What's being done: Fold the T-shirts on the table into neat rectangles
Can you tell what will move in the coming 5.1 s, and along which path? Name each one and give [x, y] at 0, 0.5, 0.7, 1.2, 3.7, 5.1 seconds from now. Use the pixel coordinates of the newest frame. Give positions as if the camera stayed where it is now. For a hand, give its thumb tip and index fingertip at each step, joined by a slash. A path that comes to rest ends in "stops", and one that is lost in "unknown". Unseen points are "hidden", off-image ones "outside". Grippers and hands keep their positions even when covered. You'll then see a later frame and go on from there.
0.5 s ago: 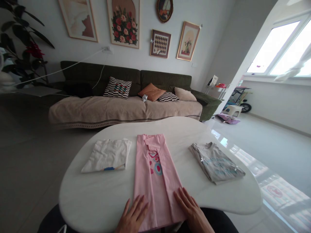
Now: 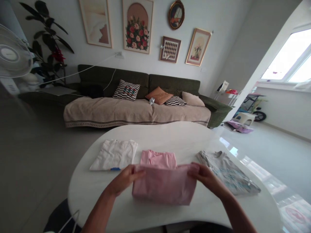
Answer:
pink T-shirt: [163, 180] [160, 172] [160, 173] [158, 173] [168, 175] [166, 184]
left hand: [145, 171]/[146, 171] [148, 151]/[149, 152] [148, 150]/[148, 151] [157, 166]/[156, 155] [173, 209]/[179, 210] [150, 161]/[147, 161]
right hand: [187, 176]/[187, 175] [173, 154]/[173, 154] [172, 154]/[173, 153] [162, 161]/[165, 153] [153, 173]/[150, 165] [182, 165]/[183, 166]

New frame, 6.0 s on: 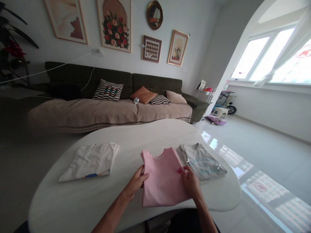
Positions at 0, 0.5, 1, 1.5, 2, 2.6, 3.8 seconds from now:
pink T-shirt: [164, 177] [204, 158] [202, 161] stops
white T-shirt with cartoon print: [91, 161] [91, 161] [91, 161] [91, 161] [92, 160] [147, 196] [149, 165]
left hand: [150, 173]/[150, 165] [191, 160]/[186, 152] [203, 180]/[192, 165] [135, 172]/[136, 167] [103, 168]/[104, 169] [142, 226]/[149, 220] [121, 178]/[126, 171]
right hand: [183, 172]/[181, 172] [217, 155]/[217, 157] [214, 154]/[214, 151] [186, 167]/[186, 159] [169, 185]/[170, 177] [166, 183]/[164, 177] [166, 190]/[162, 186]

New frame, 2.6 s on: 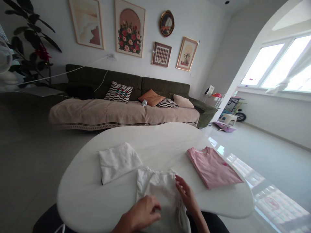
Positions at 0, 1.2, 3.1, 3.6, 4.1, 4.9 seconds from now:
white T-shirt with cartoon print: [160, 194] [162, 165] [156, 184] [161, 186] [183, 187] [163, 171]
left hand: [158, 219]/[164, 215] [137, 174]/[141, 168] [133, 203]/[127, 212] [121, 210]/[126, 209] [112, 158]/[114, 154] [138, 189]/[137, 192]
right hand: [178, 183]/[175, 177] [180, 189]/[176, 185] [179, 214]/[180, 213] unknown

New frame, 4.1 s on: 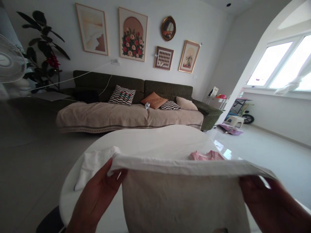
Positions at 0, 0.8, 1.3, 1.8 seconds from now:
white T-shirt with cartoon print: [185, 194] [165, 176] [165, 181] [166, 180]
left hand: [113, 161]/[115, 157] [140, 194]/[138, 197] [139, 178]/[138, 180] [134, 149]/[133, 150]
right hand: [262, 176]/[252, 168] [209, 194]/[209, 196] [176, 191]/[172, 186] [150, 199]/[152, 184]

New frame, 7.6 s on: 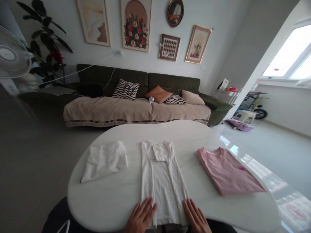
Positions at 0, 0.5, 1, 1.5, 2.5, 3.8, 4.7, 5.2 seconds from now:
white T-shirt with cartoon print: [162, 181] [162, 179] [161, 173] [160, 173] [162, 165] [162, 183] [161, 186] [166, 184]
left hand: [140, 221]/[155, 208] [142, 188]/[146, 181] [148, 156]/[147, 156] [160, 172]/[158, 159] [149, 146]/[149, 145] [176, 219]/[177, 201] [139, 192]/[138, 183] [150, 180]/[151, 178]
right hand: [193, 221]/[182, 205] [190, 181]/[187, 180] [175, 159]/[176, 158] [165, 166]/[165, 158] unknown

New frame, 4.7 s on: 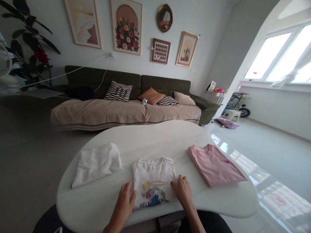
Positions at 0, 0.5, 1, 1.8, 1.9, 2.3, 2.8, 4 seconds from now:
white T-shirt with cartoon print: [155, 183] [158, 181] [205, 161] [214, 165] stops
white T-shirt with dark trim: [97, 164] [97, 164] [97, 164] [97, 164] [97, 164] [97, 162] [140, 199] [157, 179]
left hand: [133, 192]/[133, 183] [144, 179]/[146, 176] [188, 163]/[184, 152] [150, 167]/[150, 164] [131, 165]/[131, 163] [107, 168]/[109, 168] [125, 195]/[131, 185] [112, 136]/[114, 135]
right hand: [175, 181]/[177, 179] [173, 175]/[174, 176] [217, 160]/[215, 156] unknown

